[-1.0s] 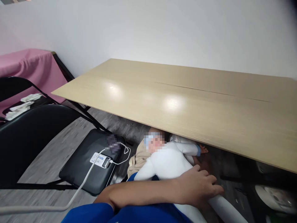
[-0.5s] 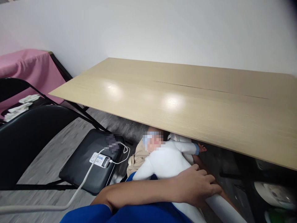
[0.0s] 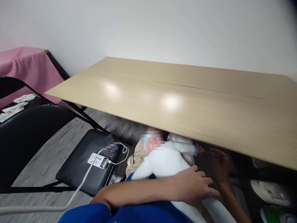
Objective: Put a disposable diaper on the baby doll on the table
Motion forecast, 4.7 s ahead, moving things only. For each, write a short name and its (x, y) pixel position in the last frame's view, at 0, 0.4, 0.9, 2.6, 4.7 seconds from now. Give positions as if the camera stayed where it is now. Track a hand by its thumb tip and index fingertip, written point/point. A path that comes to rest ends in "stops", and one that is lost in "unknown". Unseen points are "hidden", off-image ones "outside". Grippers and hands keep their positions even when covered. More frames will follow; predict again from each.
baby doll in white outfit: (166, 162) (166, 162) (162, 162) (200, 149) (187, 113)
left hand: (206, 204)/(216, 196) (207, 206)/(215, 199) outside/(217, 209) (165, 134)/(167, 119) (160, 108)/(156, 102)
right hand: (213, 154)/(210, 147) (186, 154)/(180, 143) (175, 150)/(169, 145) unknown

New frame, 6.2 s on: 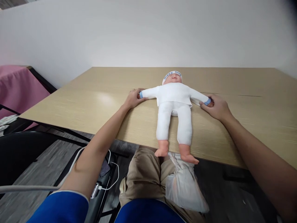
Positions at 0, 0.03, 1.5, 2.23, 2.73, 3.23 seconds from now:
baby doll in white outfit: (174, 101) (174, 100) (172, 83) stops
left hand: (148, 99)/(146, 91) (148, 98)/(146, 90) (149, 87)/(146, 80) (146, 85)/(144, 80) (144, 88)/(141, 87) unknown
right hand: (200, 102)/(201, 97) (200, 102)/(201, 97) (194, 89)/(196, 84) (198, 88)/(198, 84) (202, 95)/(205, 89) (219, 171)/(241, 168)

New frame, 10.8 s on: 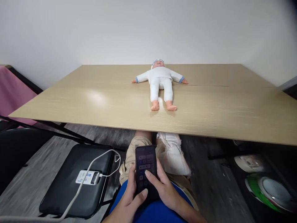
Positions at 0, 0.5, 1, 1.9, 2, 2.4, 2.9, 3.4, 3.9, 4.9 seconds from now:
black smartphone: (147, 172) (147, 173) (146, 174) (149, 176) stops
right hand: (147, 171)/(146, 154) (145, 176)/(146, 155) (145, 178)/(145, 157) (154, 150)/(152, 159) (152, 152)/(152, 160) (148, 171)/(148, 159) (148, 173)/(148, 158) (144, 169)/(148, 156) (155, 150)/(152, 159) (149, 167)/(148, 158)

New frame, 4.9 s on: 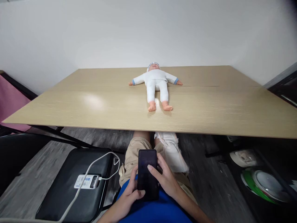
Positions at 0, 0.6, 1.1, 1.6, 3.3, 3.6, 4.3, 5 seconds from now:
black smartphone: (148, 174) (148, 174) (143, 171) (138, 170) (141, 168) stops
left hand: (143, 191)/(138, 163) (143, 192)/(140, 161) (137, 186)/(133, 160) (135, 185)/(132, 159) (138, 186)/(135, 155) (136, 180)/(135, 155) (135, 179)/(133, 158) (134, 178)/(133, 158)
right hand: (148, 165)/(147, 157) (150, 160)/(147, 155) (148, 172)/(144, 161) (146, 191)/(140, 162) (145, 189)/(143, 159) (146, 189)/(144, 158) (147, 188)/(144, 160) (149, 186)/(143, 160)

